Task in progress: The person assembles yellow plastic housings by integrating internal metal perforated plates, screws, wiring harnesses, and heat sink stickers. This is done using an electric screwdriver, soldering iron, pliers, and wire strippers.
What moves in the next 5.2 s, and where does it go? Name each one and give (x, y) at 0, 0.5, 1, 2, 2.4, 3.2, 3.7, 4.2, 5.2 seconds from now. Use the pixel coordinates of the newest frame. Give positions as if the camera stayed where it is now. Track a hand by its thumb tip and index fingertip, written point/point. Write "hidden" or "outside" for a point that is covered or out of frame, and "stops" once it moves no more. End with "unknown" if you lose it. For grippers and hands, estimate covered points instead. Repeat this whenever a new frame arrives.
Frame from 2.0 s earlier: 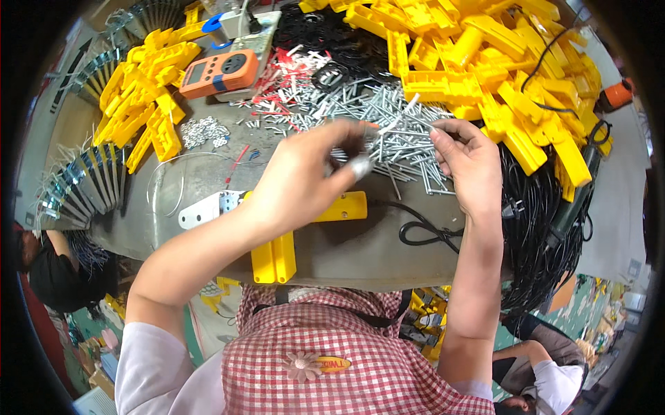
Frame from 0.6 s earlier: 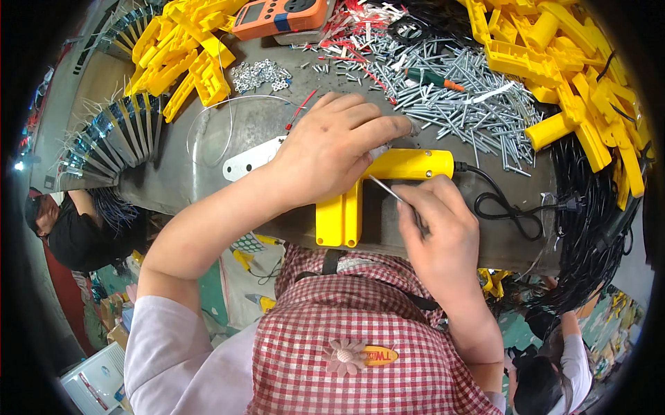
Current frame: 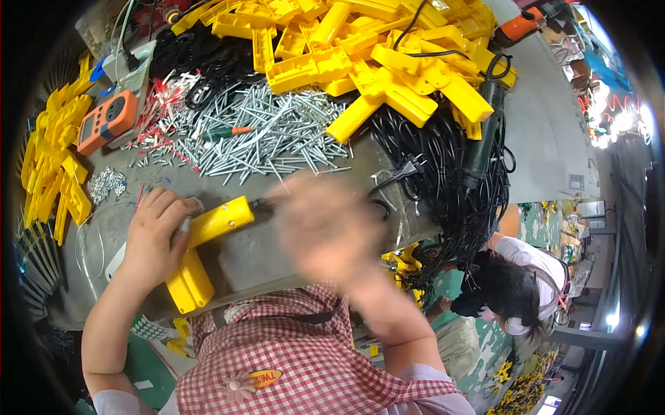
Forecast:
yellow pipe welder with metal plate and cord: (179, 239) (206, 250) (219, 246) (224, 237) (223, 230) (230, 204) (227, 205) (227, 210) (239, 257)
dark green electric screwdriver: (484, 135) (516, 157) (271, 233) (261, 285) (243, 283) (169, 343) (166, 378) (136, 358) (81, 261)
left hand: (181, 235)/(193, 210) (246, 258)/(254, 220) (265, 259)/(267, 225) (273, 259)/(269, 229) (271, 255)/(270, 226) (214, 254)/(227, 208) (209, 241)/(219, 201) (210, 243)/(220, 206) (217, 290)/(233, 264)
right hand: (318, 201)/(318, 194) (495, 159)/(516, 136) (298, 265)/(338, 125) (304, 296)/(325, 158) (291, 315)/(322, 156) (245, 359)/(214, 215) outside/(222, 259) (212, 386)/(143, 271) (168, 313)/(112, 176)

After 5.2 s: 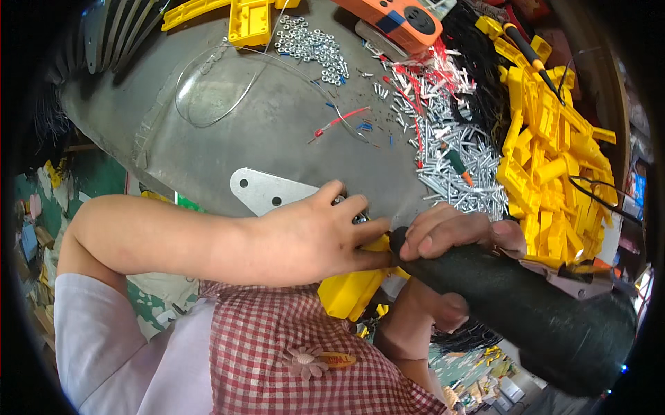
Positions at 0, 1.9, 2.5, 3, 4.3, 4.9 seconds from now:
dark green electric screwdriver: (509, 301) (464, 287) (456, 269) (460, 272) stops
left hand: (340, 267)/(379, 262) (331, 242)/(349, 201) (333, 239)/(353, 204) (316, 88)/(324, 61) (363, 92)/(379, 80) (313, 211)/(323, 204)
right hand: (440, 340)/(522, 216) (500, 296)/(497, 271) (491, 281)/(488, 259) (496, 282)/(494, 257) (499, 285)/(498, 258) (498, 291)/(497, 265)

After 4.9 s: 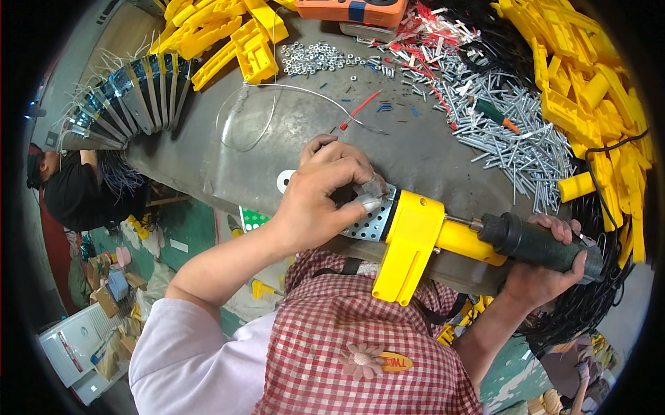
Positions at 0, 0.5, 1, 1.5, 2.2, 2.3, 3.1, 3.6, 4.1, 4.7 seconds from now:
dark green electric screwdriver: (537, 246) (539, 249) (546, 251) (548, 242) (537, 279) (540, 278) (538, 272) (533, 270) (533, 274) (535, 277)
left hand: (361, 200)/(364, 190) (363, 211)/(376, 197) (368, 212)/(384, 194) (372, 206)/(386, 187) (378, 238)/(376, 199) (379, 239)/(376, 199) (357, 83)/(355, 65) (354, 215)/(344, 209) (358, 232)/(355, 226) (367, 232)/(374, 218)
right hand: (583, 255)/(576, 223) (584, 257)/(578, 229) (585, 262)/(579, 237) (591, 253)/(586, 222) (582, 288)/(581, 250) (583, 289)/(583, 251) (580, 285)/(580, 245) (579, 285)/(577, 245) (577, 292)/(576, 255) (576, 290)/(574, 258)

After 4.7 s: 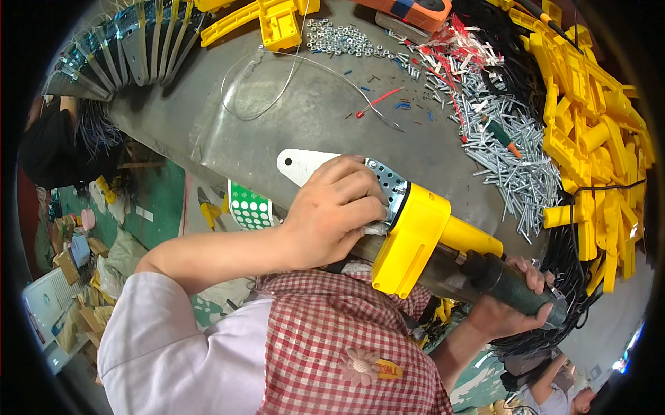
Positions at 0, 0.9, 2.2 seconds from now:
yellow pipe welder with metal plate and cord: (424, 218) (427, 217) (359, 164)
dark green electric screwdriver: (514, 289) (516, 288) (583, 300)
left hand: (364, 226)/(377, 214) (375, 226)/(380, 219) (295, 165)/(299, 129)
right hand: (550, 306)/(551, 277) (551, 305)/(552, 275) (524, 267)/(529, 257)

